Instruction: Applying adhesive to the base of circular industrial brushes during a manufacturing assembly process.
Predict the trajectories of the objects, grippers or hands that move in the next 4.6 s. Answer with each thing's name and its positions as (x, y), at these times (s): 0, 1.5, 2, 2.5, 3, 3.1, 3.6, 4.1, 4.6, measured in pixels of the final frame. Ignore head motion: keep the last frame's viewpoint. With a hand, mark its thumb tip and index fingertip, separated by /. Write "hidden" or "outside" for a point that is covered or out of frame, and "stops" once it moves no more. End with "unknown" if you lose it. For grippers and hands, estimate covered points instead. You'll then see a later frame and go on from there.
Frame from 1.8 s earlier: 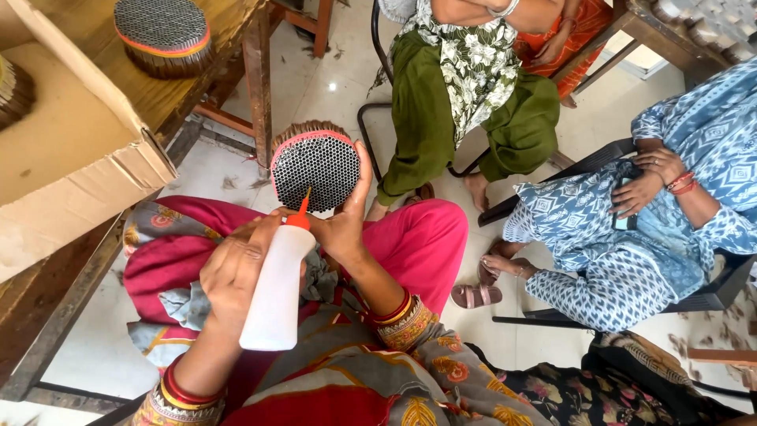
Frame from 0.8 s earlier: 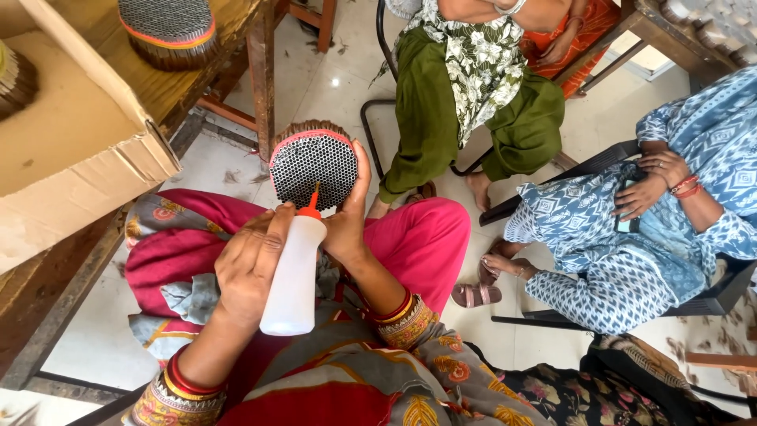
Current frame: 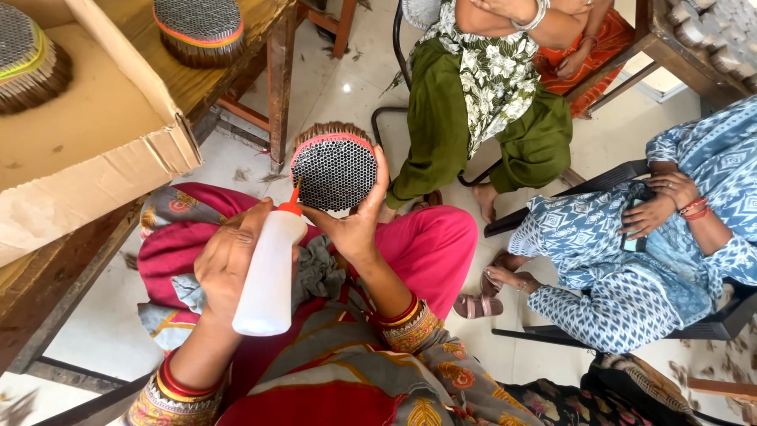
white squeeze glue bottle with red nozzle: (270, 270) (257, 279) (233, 285) (257, 270) (244, 280) (222, 291) (220, 297) (254, 286) (279, 270)
round brush with pink band: (334, 169) (328, 175) (327, 174) (316, 184) (314, 185) (325, 176) (350, 165) (341, 168) (338, 169)
left hand: (295, 234)/(263, 201) (285, 237)/(246, 204) (259, 243)/(234, 206) (285, 230)/(246, 197) (278, 237)/(244, 201) (256, 251)/(233, 206) (253, 266)/(235, 223) (282, 252)/(243, 218) (296, 231)/(269, 197)
right hand: (298, 209)/(376, 149) (294, 214)/(369, 155) (293, 219)/(368, 148) (290, 226)/(357, 160) (289, 228)/(355, 160) (295, 224)/(366, 148) (310, 208)/(390, 141) (301, 211)/(382, 146) (303, 211)/(381, 148)

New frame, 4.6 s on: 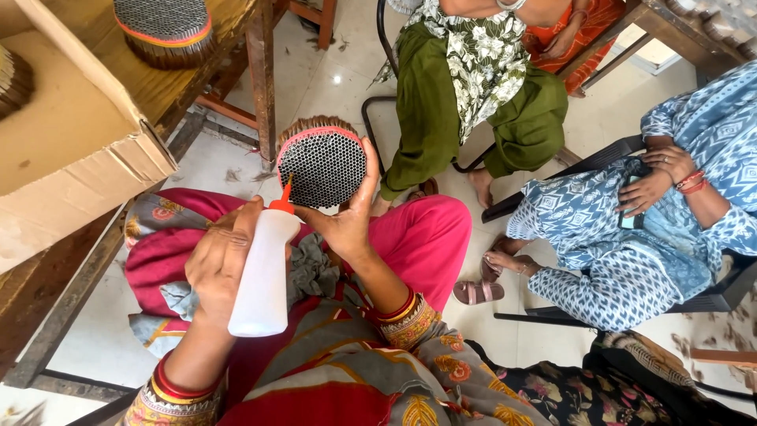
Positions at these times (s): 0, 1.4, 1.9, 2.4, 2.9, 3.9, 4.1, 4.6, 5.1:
white squeeze glue bottle with red nozzle: (266, 271) (175, 314) (95, 343) (111, 283) outside outside outside outside outside
round brush with pink band: (322, 164) (335, 82) (323, 24) outside outside outside outside hidden hidden
round brush with green band: hidden outside outside outside outside outside outside (100, 276) (124, 260)
left hand: (282, 230)/(251, 197) (208, 292)/(227, 242) (109, 330)/(157, 274) (120, 270)/(196, 225) outside/(49, 170) outside outside outside outside/(18, 289)
right hand: (291, 209)/(365, 141) (308, 115)/(363, 56) (306, 33)/(322, 13) (216, 132)/(211, 109) (45, 210)/(6, 146) outside outside (109, 329)/outside (136, 307)/(101, 216)

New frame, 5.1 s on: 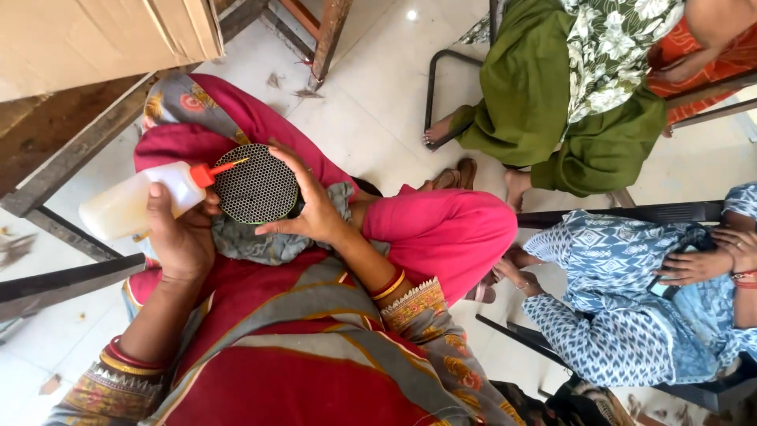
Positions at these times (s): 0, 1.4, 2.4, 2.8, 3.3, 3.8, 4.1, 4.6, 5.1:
white squeeze glue bottle with red nozzle: (144, 200) (121, 340) (281, 295) (296, 303) (298, 300) (295, 305) (294, 308) stops
round brush with green band: (257, 186) (146, 325) (294, 231) (292, 230) (290, 225) stops
left hand: (150, 188)/(188, 176) (110, 373)/(145, 349) (308, 280)/(306, 265) (319, 282)/(310, 254) (318, 282)/(309, 254) (317, 285)/(307, 259) (316, 286)/(308, 264) stops
right hand: (260, 234)/(276, 147) (179, 361)/(137, 288) (301, 274)/(327, 206) (301, 264)/(325, 204) stops

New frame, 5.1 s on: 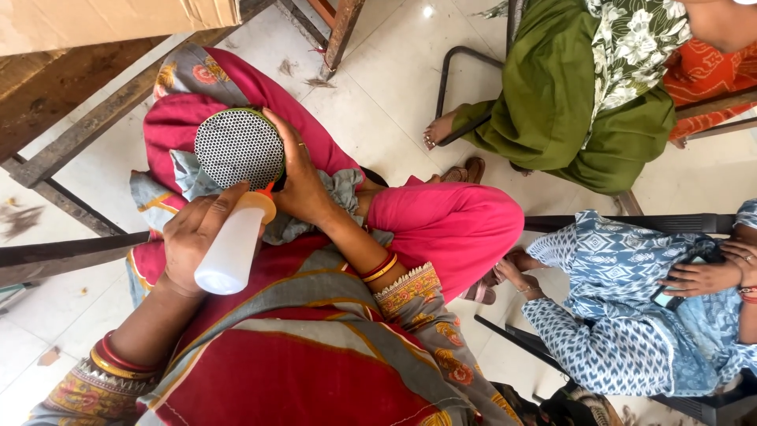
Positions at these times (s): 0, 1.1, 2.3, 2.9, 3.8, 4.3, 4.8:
white squeeze glue bottle with red nozzle: (234, 245) (219, 221) (234, 228) (229, 232) (228, 235) stops
left hand: (261, 220)/(245, 187) (253, 194)/(239, 166) (264, 205)/(246, 170) (261, 208)/(244, 172) (259, 212)/(242, 181) (254, 215)/(236, 178) (255, 216)/(235, 177)

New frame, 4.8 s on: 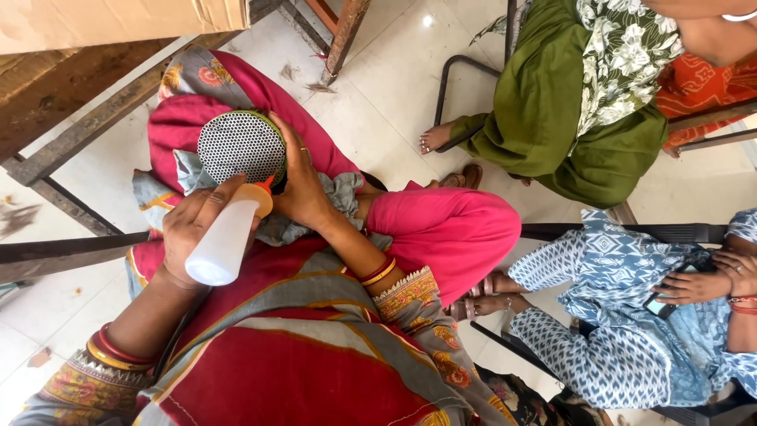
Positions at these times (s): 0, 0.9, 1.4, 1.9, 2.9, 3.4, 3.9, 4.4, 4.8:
white squeeze glue bottle with red nozzle: (227, 235) (226, 236) (225, 242) (222, 243) (172, 148) (195, 143) (193, 137) (145, 126) (142, 128)
grey cloth rag: (289, 227) (289, 227) (289, 227) (289, 227) (289, 227) (294, 191) (296, 194) (275, 215) (275, 215)
left hand: (258, 215)/(240, 176) (254, 215)/(238, 179) (252, 219)/(236, 184) (250, 221)/(237, 188) (184, 133)/(222, 131) (216, 136)/(232, 137) (207, 130)/(231, 131) (156, 116)/(206, 121) (147, 117)/(200, 125)
right hand: (249, 198)/(275, 113) (247, 195)/(275, 112) (248, 194)/(275, 112) (247, 194)/(275, 112) (292, 210)/(326, 148) (323, 162)/(317, 149) (315, 169)/(320, 151) (247, 203)/(273, 112) (286, 193)/(308, 126)

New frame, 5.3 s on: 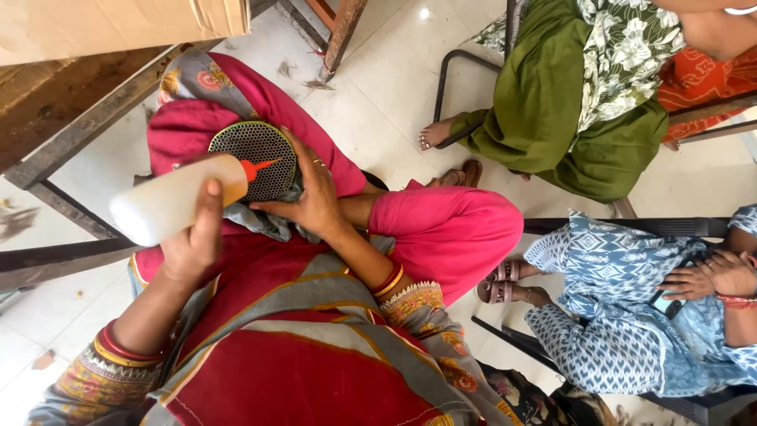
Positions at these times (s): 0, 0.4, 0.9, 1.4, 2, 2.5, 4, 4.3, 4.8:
white squeeze glue bottle with red nozzle: (182, 198) (229, 221) (240, 222) (241, 224) (237, 226) (235, 228) (237, 238) (234, 241) (231, 244)
left hand: (216, 186)/(217, 172) (262, 198)/(250, 177) (272, 200)/(256, 170) (271, 202)/(257, 178) (268, 203)/(253, 177) (265, 206)/(252, 183) (263, 213)/(248, 182) (262, 216)/(246, 182) (262, 220)/(244, 185)

